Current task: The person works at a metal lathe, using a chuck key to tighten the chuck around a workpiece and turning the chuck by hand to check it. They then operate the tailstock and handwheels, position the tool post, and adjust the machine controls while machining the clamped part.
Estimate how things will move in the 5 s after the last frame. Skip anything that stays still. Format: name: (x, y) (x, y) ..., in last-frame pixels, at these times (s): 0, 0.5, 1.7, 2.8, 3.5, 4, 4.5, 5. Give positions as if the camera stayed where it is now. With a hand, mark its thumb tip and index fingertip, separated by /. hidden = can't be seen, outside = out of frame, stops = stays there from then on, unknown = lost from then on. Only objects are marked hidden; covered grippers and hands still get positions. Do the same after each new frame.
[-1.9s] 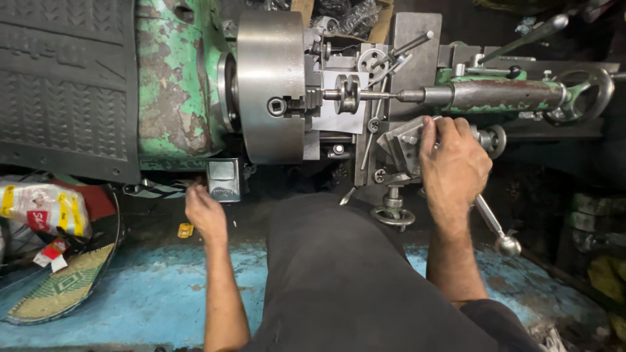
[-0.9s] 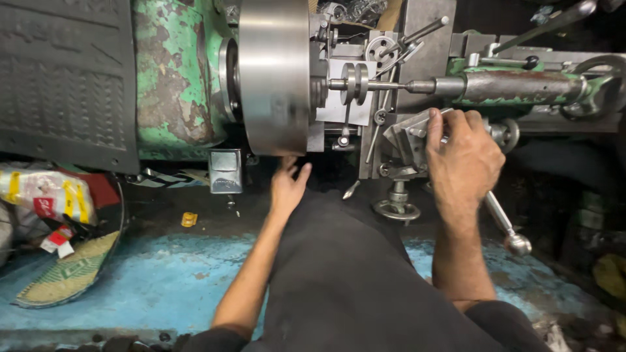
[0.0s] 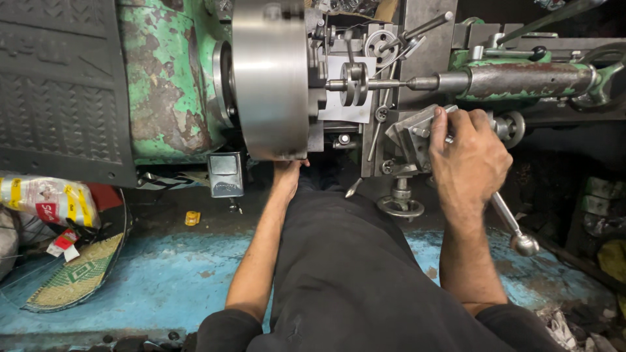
steel T-handle chuck key: hidden hidden (327, 216) (381, 175) (267, 58) (263, 125) (289, 92) (272, 77)
round steel lathe chuck: (271, 78) (270, 80) (270, 77) (274, 74) (276, 102) stops
left hand: (302, 150)/(300, 146) (311, 157)/(296, 144) (336, 219)/(336, 203) (271, 155)/(260, 131) (242, 154)/(222, 154) (281, 116)/(280, 76) (284, 92)/(260, 64) (287, 72)/outside
right hand: (442, 115)/(451, 126) (442, 114)/(451, 122) (335, 222)/(327, 190) (395, 179)/(397, 170) (266, 93)/(282, 64) (297, 173)/(323, 138) (361, 71)/(373, 65) (470, 133)/(492, 108)

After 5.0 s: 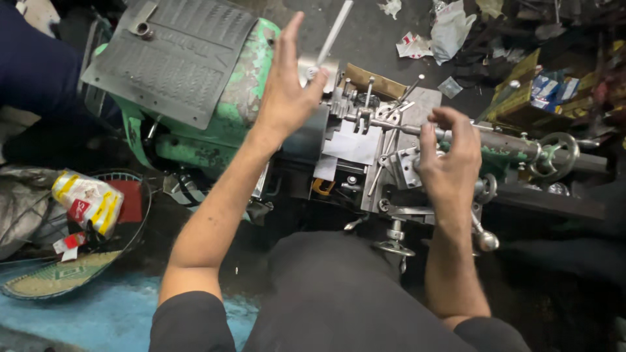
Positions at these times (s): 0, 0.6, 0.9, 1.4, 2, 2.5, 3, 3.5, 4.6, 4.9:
steel T-handle chuck key: (315, 71) (305, 72) (307, 77) (296, 148) (303, 150) (303, 79) (306, 125) (298, 174) (325, 226) (539, 262)
round steel lathe chuck: (311, 115) (311, 115) (307, 114) (307, 101) (309, 103) (309, 109) (314, 92) (314, 102) stops
left hand: (323, 74)/(293, 18) (316, 66)/(288, 15) (296, 90)/(315, 71) (287, 159)/(301, 150) (295, 162)/(308, 154) (305, 89)/(303, 85) (309, 134)/(295, 122) (220, 160)/(243, 172) (257, 170)/(252, 167) (257, 183)/(247, 175)
right hand: (428, 126)/(440, 109) (413, 157)/(433, 143) (405, 161)/(429, 144) (407, 170)/(423, 150) (405, 162)/(423, 147) (413, 154)/(431, 143) (323, 124)/(330, 103) (348, 201)/(306, 178) (325, 250)/(323, 236) (527, 241)/(521, 251)

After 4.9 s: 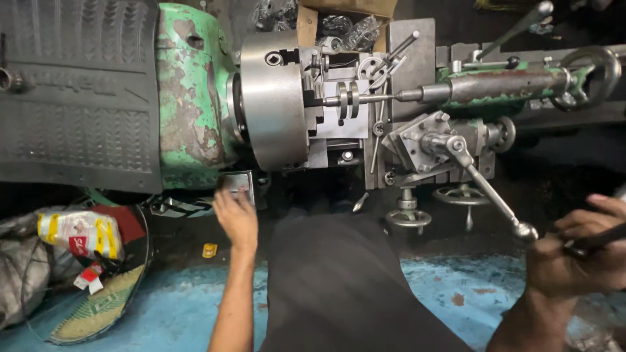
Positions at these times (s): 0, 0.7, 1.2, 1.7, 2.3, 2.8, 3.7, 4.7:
steel T-handle chuck key: (585, 244) (560, 229) (557, 228) (557, 227) (560, 231) (564, 235) (560, 226) (258, 30)
round steel lathe chuck: (274, 101) (274, 101) (274, 101) (279, 97) (276, 89) (276, 117) (278, 104) (250, 315)
left hand: (243, 190)/(228, 184) (255, 200)/(224, 181) (274, 189)/(253, 175) (257, 44)/(261, 31) (249, 99)/(243, 69) (291, 202)/(272, 189) (280, 181)/(267, 169) (259, 76)/(224, 21)
right hand: (568, 219)/(562, 233) (555, 231)/(550, 234) (551, 229)/(545, 228) (552, 231)/(545, 233) (552, 232)/(548, 236) (557, 236)/(550, 235) (552, 229)/(544, 226) (266, 32)/(260, 17)

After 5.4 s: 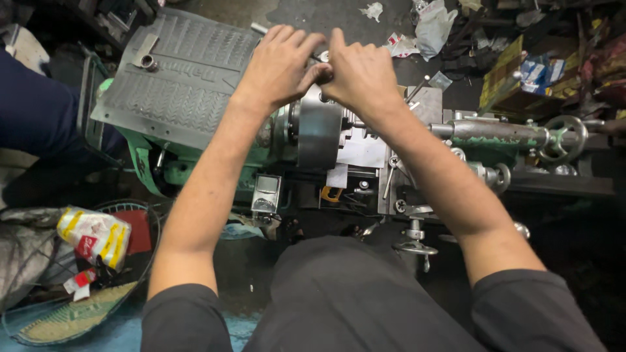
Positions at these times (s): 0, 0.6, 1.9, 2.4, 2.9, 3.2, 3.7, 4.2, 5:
steel T-handle chuck key: (323, 57) (332, 56) (324, 61) (308, 216) (306, 122) (312, 142) (312, 198) (320, 196) (311, 203)
round steel lathe chuck: (320, 122) (320, 122) (327, 135) (321, 118) (320, 119) (321, 110) stops
left hand: (326, 68)/(318, 38) (329, 87)/(316, 45) (350, 65)/(332, 64) (327, 219)/(322, 213) (320, 119)/(316, 120) (322, 143)/(317, 145) (329, 204)/(323, 203) (320, 211)/(316, 194) (275, 186)/(274, 198)
right hand: (329, 74)/(341, 51) (331, 72)/(336, 14) (440, 164)/(467, 166) (439, 164)/(467, 168) (437, 163)/(468, 167) (440, 164)/(469, 169) (440, 160)/(467, 158) (340, 215)/(314, 177) (325, 241)/(309, 219)

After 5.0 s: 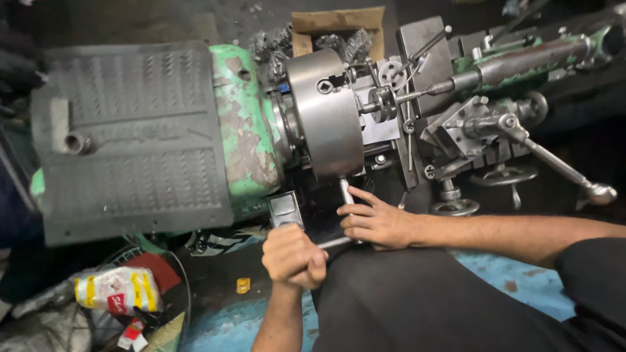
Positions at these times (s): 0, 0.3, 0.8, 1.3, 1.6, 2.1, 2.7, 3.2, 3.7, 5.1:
steel T-handle chuck key: (350, 227) (354, 230) (354, 229) (577, 210) (620, 182) (602, 181) (594, 177) (575, 178) (577, 177) (590, 191)
round steel lathe chuck: (326, 115) (326, 115) (326, 115) (326, 115) (326, 115) (326, 115) (326, 115) (308, 121) (307, 125) (307, 133)
left hand: (317, 246)/(318, 255) (332, 267)/(330, 267) (323, 257)/(321, 265) (304, 214)/(278, 207) (289, 216)/(261, 212) (298, 223)/(262, 214) (301, 217)/(272, 206) (345, 182)/(332, 178) (349, 171)/(340, 165) (350, 179)/(344, 177)
right hand: (371, 248)/(347, 234) (363, 246)/(351, 240) (358, 251)/(347, 241) (549, 206)/(551, 212) (609, 189)/(605, 191) (601, 181)/(587, 184) (594, 184)/(580, 172) (578, 175)/(573, 171) (582, 177)/(573, 168) (598, 201)/(585, 190)

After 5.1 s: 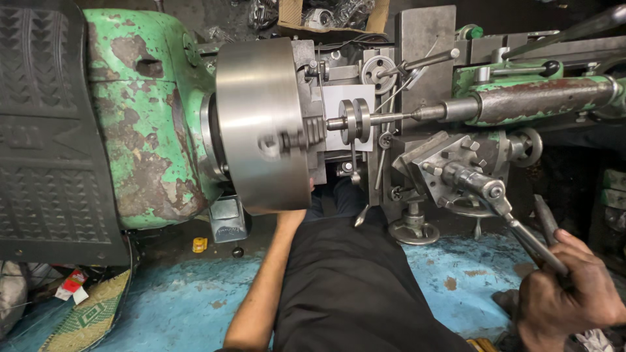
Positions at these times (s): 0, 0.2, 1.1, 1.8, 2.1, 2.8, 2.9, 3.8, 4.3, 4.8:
steel T-handle chuck key: (556, 259) (554, 260) (316, 271) (291, 281) (281, 278) (271, 276) (282, 263) (288, 281) (289, 256) (465, 304)
round steel lathe chuck: (263, 125) (263, 126) (272, 111) (270, 123) stops
left hand: (313, 178)/(307, 172) (317, 194)/(304, 189) (268, 183)/(263, 173) (292, 288)/(279, 242) (295, 273)/(310, 252) (262, 265)/(244, 239) (208, 278)/(163, 272) (258, 350)/(267, 340) (290, 345)/(297, 340) (255, 225)/(217, 212)
right hand: (559, 271)/(550, 257) (556, 272)/(550, 257) (319, 262)/(320, 270) (305, 265)/(301, 266) (296, 264)/(300, 268) (297, 270)/(277, 255) (301, 273)/(277, 262) (290, 299)/(289, 294) (290, 267)/(289, 261) (437, 304)/(443, 306)

